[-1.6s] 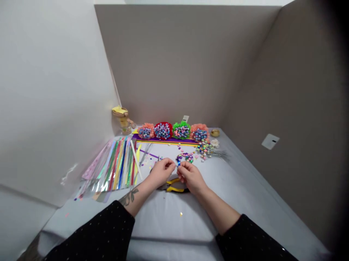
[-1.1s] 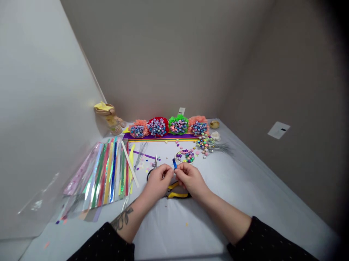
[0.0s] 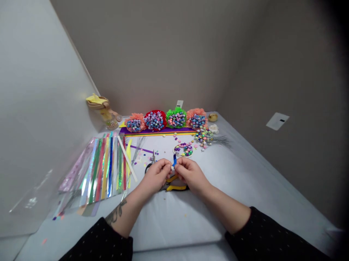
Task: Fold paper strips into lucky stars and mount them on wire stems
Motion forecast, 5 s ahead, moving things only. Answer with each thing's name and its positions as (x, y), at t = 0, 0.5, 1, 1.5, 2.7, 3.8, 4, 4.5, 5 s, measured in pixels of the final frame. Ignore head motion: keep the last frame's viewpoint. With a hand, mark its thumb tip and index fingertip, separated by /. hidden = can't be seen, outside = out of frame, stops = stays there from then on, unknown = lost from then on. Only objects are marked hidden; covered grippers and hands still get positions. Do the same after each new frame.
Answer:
left hand: (172, 164)/(171, 171) (172, 168)/(173, 171) (171, 168)/(172, 171) (170, 167)/(171, 171) (169, 166)/(171, 164) (170, 168)/(172, 167) (172, 173)/(177, 170) (175, 169)/(174, 170) (171, 166)/(170, 170)

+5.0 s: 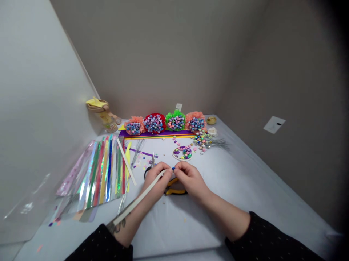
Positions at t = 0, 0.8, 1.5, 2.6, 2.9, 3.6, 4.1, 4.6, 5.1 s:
shiny blue paper strip: (172, 170) (175, 171) (175, 174) (174, 174) (176, 176) (176, 183) (175, 181) (176, 170) (174, 167)
left hand: (170, 170)/(170, 174) (173, 174)/(175, 175) (175, 175)/(172, 178) (170, 177)/(174, 174) (173, 179)/(178, 174) (173, 187)/(176, 183) (172, 184)/(176, 184) (174, 171)/(176, 175) (169, 168)/(170, 172)
right hand: (175, 171)/(177, 174) (177, 169)/(179, 173) (176, 171)/(179, 175) (174, 176)/(177, 179) (175, 177)/(180, 181) (175, 185)/(179, 191) (176, 182)/(179, 186) (178, 170)/(180, 174) (181, 168)/(180, 167)

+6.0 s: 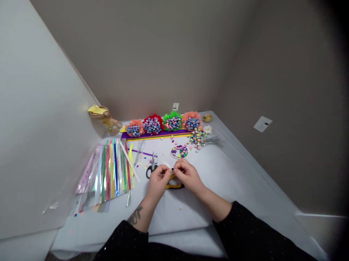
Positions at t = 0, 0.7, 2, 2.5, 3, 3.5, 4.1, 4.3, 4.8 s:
shiny blue paper strip: (172, 170) (172, 171) (174, 180) (172, 170) (171, 171) (171, 171) (173, 174) (173, 174) (171, 170)
left hand: (171, 170)/(170, 174) (171, 170)/(170, 176) (170, 171)/(170, 175) (170, 170)/(173, 167) (169, 171)/(173, 170) (169, 171)/(169, 175) stops

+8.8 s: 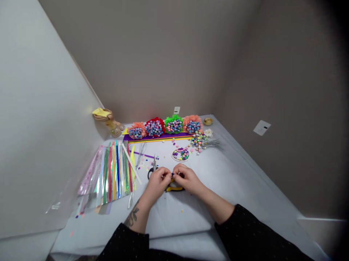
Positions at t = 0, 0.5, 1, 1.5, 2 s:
shiny blue paper strip: (172, 175) (172, 172) (173, 172) (172, 173) (150, 250)
left hand: (170, 174)/(171, 178) (170, 173)/(171, 177) (172, 173)/(171, 178) (169, 171)/(169, 175) (144, 249)/(147, 257)
right hand: (175, 176)/(175, 179) (176, 173)/(177, 173) (177, 173)/(177, 175) (175, 173)/(174, 174) (180, 220)/(174, 224)

